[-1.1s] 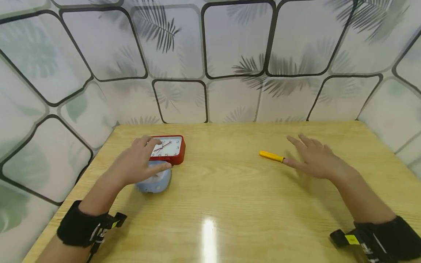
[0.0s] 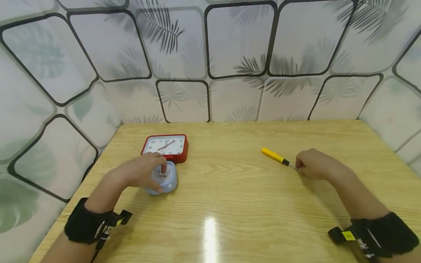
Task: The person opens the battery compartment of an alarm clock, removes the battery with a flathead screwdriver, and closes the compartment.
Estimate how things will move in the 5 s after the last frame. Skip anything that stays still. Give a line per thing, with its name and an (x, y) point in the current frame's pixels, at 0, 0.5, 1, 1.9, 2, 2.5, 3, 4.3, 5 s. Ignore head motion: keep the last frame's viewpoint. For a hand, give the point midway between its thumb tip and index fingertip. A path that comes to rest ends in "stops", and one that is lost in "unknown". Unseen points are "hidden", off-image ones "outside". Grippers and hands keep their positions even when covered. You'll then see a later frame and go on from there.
light blue alarm clock: (162, 178) (168, 184) (172, 188) (184, 171) (186, 170) (197, 169) (206, 174) (229, 186) (238, 183)
yellow-handled screwdriver: (281, 159) (278, 161) (275, 161) (272, 158) stops
light blue battery cover: hidden hidden hidden hidden hidden hidden hidden (229, 196) (238, 191)
left hand: (162, 183) (174, 182) (178, 186) (188, 169) (190, 168) (198, 167) (205, 168) (222, 185) (227, 180)
right hand: (297, 169) (292, 174) (289, 173) (280, 164) (278, 164) (264, 167) (244, 182) (235, 188) (241, 184)

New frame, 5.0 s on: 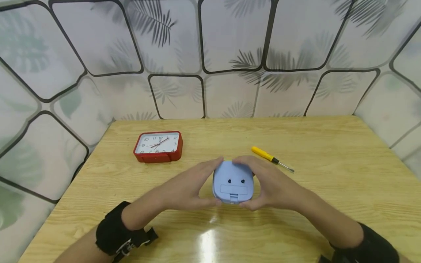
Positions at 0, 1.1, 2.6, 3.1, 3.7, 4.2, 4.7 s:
light blue battery cover: (234, 190) (238, 190) (236, 194) (236, 193) (237, 190) (246, 186) (258, 167)
left hand: (222, 179) (219, 198) unknown
right hand: (237, 183) (240, 186) (241, 199) (241, 198) (242, 191) (245, 187) (260, 169)

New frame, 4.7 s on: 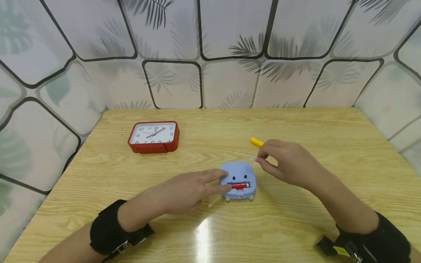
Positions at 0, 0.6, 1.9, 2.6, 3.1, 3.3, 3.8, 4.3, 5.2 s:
yellow-handled screwdriver: (260, 144) (260, 144) (260, 144) (272, 149) (270, 148) (267, 146) (268, 145) (276, 149) (276, 151)
light blue battery cover: (258, 160) hidden (288, 153) hidden hidden hidden hidden (291, 155) hidden
right hand: (259, 162) (275, 148) (290, 157) (283, 162) (284, 157) (281, 153) (278, 145) (277, 140) (275, 148)

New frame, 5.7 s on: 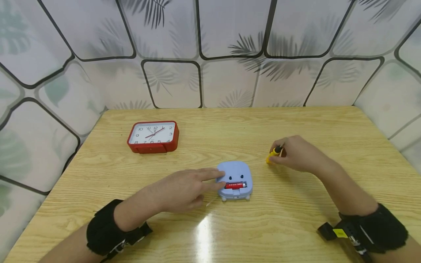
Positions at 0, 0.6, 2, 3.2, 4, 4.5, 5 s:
yellow-handled screwdriver: (276, 151) (275, 146) (263, 148) (263, 165) (263, 167) (257, 166) (257, 167)
right hand: (270, 159) (267, 151) (264, 151) (267, 165) (265, 167) (256, 167) (257, 167)

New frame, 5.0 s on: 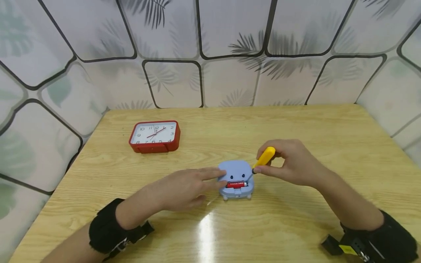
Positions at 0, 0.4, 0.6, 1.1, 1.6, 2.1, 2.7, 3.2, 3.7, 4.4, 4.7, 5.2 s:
yellow-handled screwdriver: (258, 166) (256, 167) (258, 168) (263, 169) (273, 173) (273, 176) (267, 172) (257, 170) (262, 167) (262, 164) (259, 167) (259, 167)
right hand: (258, 167) (257, 168) (260, 168) (269, 170) (277, 180) (277, 185) (266, 173) (254, 175) (261, 169) (261, 162) (256, 168) (255, 167)

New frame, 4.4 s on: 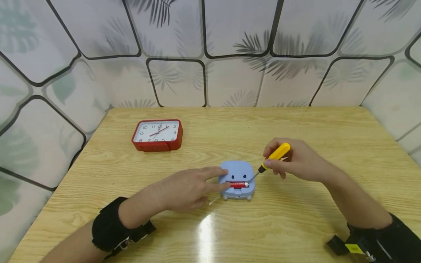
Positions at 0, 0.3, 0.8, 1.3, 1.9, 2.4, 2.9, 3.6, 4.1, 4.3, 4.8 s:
yellow-handled screwdriver: (266, 165) (262, 168) (263, 168) (263, 169) (264, 168) (266, 166) (264, 168) (282, 140) (277, 147) (278, 146) (277, 155)
right hand: (265, 163) (259, 169) (258, 168) (259, 169) (260, 167) (261, 166) (259, 169) (273, 143) (274, 150) (275, 150) (279, 158)

